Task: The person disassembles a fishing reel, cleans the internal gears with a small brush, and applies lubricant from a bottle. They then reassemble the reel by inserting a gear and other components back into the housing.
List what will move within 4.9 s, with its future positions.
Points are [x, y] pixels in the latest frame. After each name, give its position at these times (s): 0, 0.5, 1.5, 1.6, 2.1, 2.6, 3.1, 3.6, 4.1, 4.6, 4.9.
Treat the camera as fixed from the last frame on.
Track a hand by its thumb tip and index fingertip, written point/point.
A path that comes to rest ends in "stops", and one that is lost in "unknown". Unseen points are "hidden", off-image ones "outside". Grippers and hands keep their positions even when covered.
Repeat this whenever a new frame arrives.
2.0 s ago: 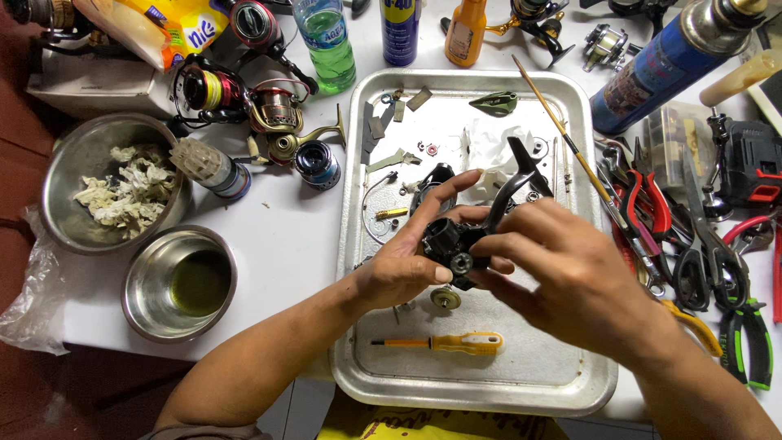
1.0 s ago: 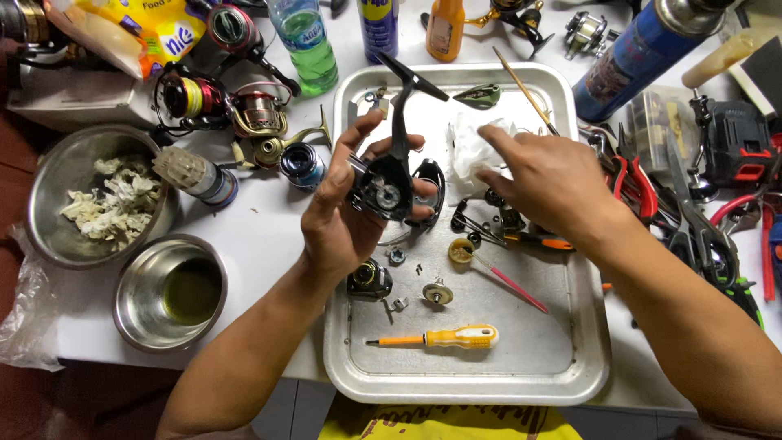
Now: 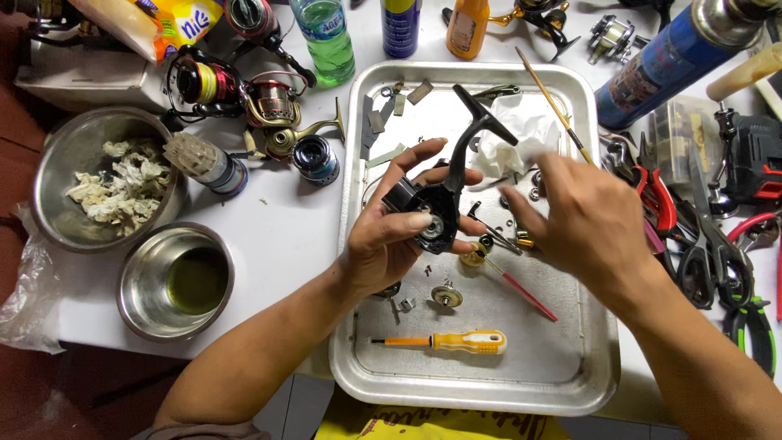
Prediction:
black fishing reel body: [434, 210] [431, 215] [430, 209] [433, 212] [454, 230] [459, 232] [461, 233] [462, 236] stops
small pink-handled brush: [518, 288] [509, 277] [575, 291] [587, 292] [560, 254] [534, 248] [549, 236] [556, 233] [546, 237] [536, 234] [536, 239]
left hand: [427, 221]/[443, 148] [437, 229]/[440, 156] [402, 186]/[432, 152] [405, 190]/[437, 153] [424, 205]/[466, 168] [430, 213]/[472, 173] [430, 218]/[472, 173] [434, 223]/[476, 174] stops
right hand: [502, 190]/[536, 171] [506, 290]/[526, 267] [558, 286]/[547, 276] [578, 313]/[563, 279] [519, 257]/[512, 242] [499, 255]/[493, 244] [513, 243]/[506, 230] [520, 243]/[513, 231] [515, 244]/[508, 233] [505, 245]/[500, 239] [502, 250]/[503, 241]

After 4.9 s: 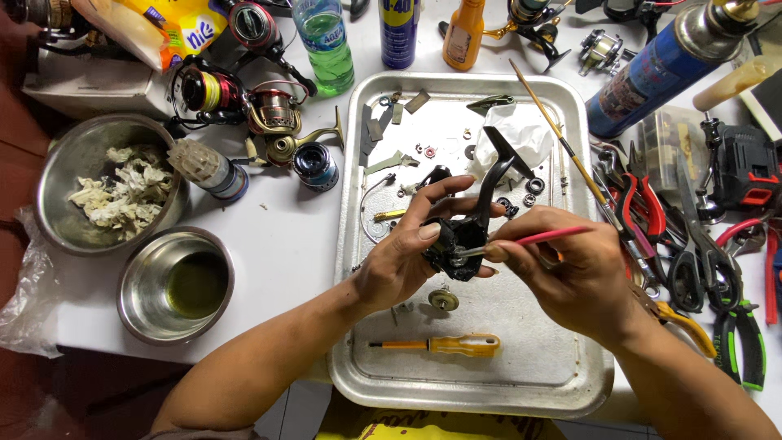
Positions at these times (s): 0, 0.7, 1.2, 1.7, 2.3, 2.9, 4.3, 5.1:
black fishing reel body: [459, 242] [461, 243] [454, 236] [455, 237] [455, 237] [408, 186] [398, 178] [410, 192]
small pink-handled brush: [528, 240] [537, 235] [541, 244] [543, 247] [531, 257] [526, 250] [508, 289] [508, 289]
left hand: [436, 229]/[472, 182] [436, 231]/[473, 184] [426, 215]/[466, 177] [426, 214]/[465, 177] [428, 213]/[464, 176] [363, 168]/[402, 120] [357, 160]/[393, 115] [371, 165]/[413, 130]
right hand: [496, 252]/[498, 244] [508, 243]/[506, 237] [506, 249]/[507, 246] [506, 251]/[498, 247] [492, 262]/[488, 258] [538, 292]/[509, 253] [500, 274]/[516, 254] [465, 21]/[472, 1]

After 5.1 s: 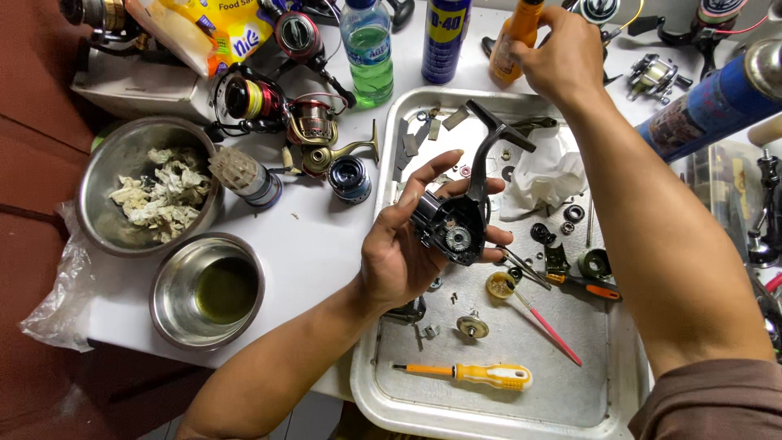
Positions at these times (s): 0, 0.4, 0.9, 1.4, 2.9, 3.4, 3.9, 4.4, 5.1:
orange lubricant bottle with black nozzle: [514, 46] [647, 106] [573, 244] [573, 243] [572, 249] [568, 248] [585, 242] [559, 102] [497, 120]
left hand: [417, 195]/[462, 160] [415, 196]/[450, 154] [437, 208]/[461, 163] [437, 207]/[460, 163] [434, 205]/[462, 162] [435, 206]/[461, 162] [427, 201]/[458, 159] [409, 191]/[437, 152] [412, 196]/[440, 153]
right hand: [514, 43]/[522, 22] [616, 109]/[684, 75] [595, 257]/[588, 225] [589, 247]/[597, 222] [594, 259]/[597, 225] [592, 256]/[597, 227] [601, 274]/[604, 216] [542, 116]/[557, 91] [542, 197]/[558, 199]

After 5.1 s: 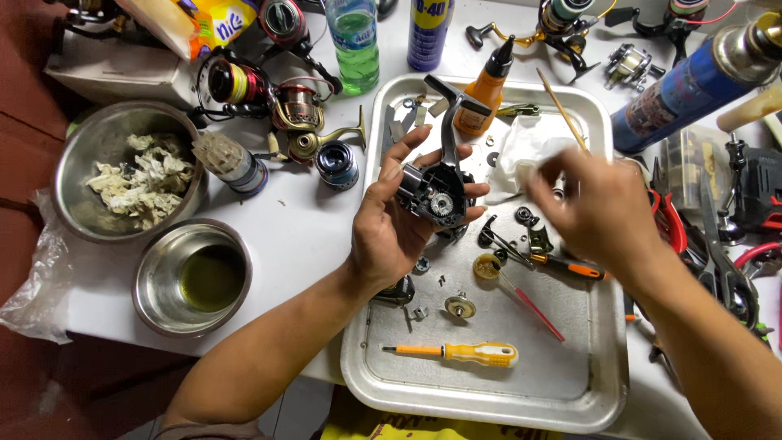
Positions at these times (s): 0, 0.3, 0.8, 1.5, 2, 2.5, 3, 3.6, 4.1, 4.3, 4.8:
black fishing reel body: [436, 192] [444, 196] [467, 222] [475, 238] stops
small pink-handled brush: [528, 302] [522, 295] [641, 263] [550, 238] [555, 251] [553, 269] [556, 260] [562, 250] [566, 249] [554, 260] [570, 251]
left hand: [402, 171]/[429, 131] [409, 174]/[438, 134] [437, 193]/[471, 164] [453, 206]/[488, 176] stops
right hand: [527, 177]/[543, 179] [522, 311]/[540, 303] [654, 249]/[607, 244] [526, 248]/[509, 241] [532, 260]/[506, 249] [523, 271]/[503, 260] [529, 263]/[507, 253] [529, 256]/[515, 250] [533, 254]/[522, 244] [522, 270]/[506, 266] [536, 255]/[517, 246]

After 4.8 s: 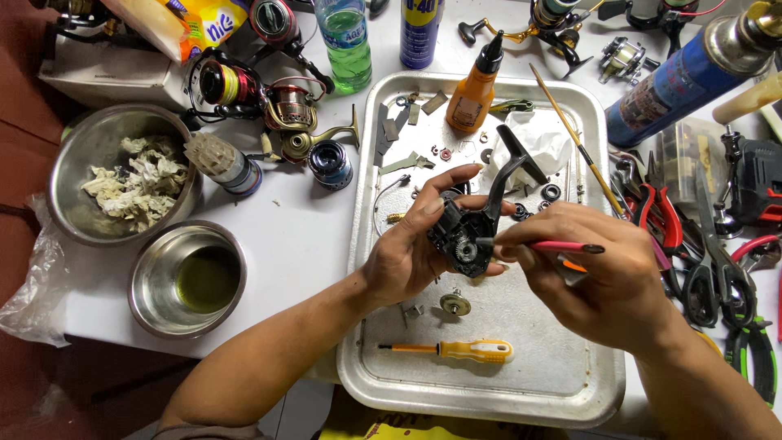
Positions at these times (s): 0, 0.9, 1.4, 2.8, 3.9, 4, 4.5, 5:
small pink-handled brush: [545, 246] [536, 250] [535, 242] [544, 265] [543, 257] [552, 249] stops
left hand: [440, 206]/[478, 171] [443, 207]/[478, 170] [447, 211]/[479, 174] [441, 204]/[479, 171] [454, 219]/[487, 177] [452, 218]/[486, 178] [449, 219]/[485, 177] [443, 213]/[480, 169]
right hand: [521, 251]/[503, 242] [514, 260]/[495, 258] [515, 253]/[501, 244] [520, 270]/[499, 262] [520, 267]/[501, 260] [526, 254]/[514, 248] [530, 256]/[513, 247] [535, 257]/[514, 252]

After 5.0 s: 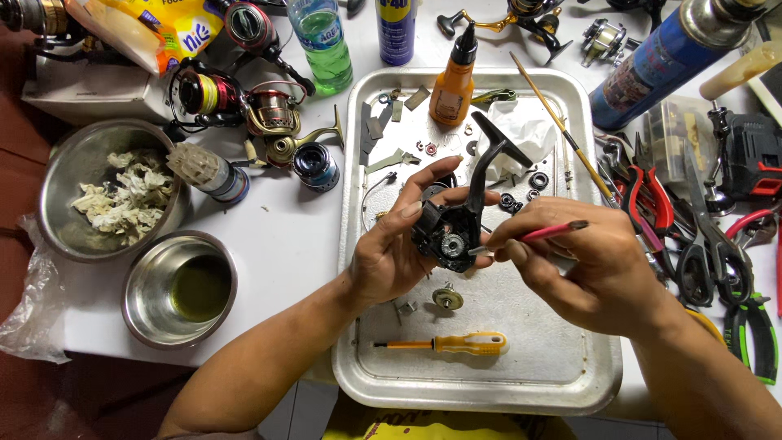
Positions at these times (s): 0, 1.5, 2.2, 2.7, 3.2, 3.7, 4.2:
small pink-handled brush: [533, 236] [515, 263] [523, 255] [522, 248] stops
right hand: [510, 247]/[491, 243] [492, 265]/[477, 261] [499, 260]/[483, 256] [499, 259]/[482, 256] [499, 249]/[485, 240] [498, 258]/[477, 252] [498, 255]/[484, 252]

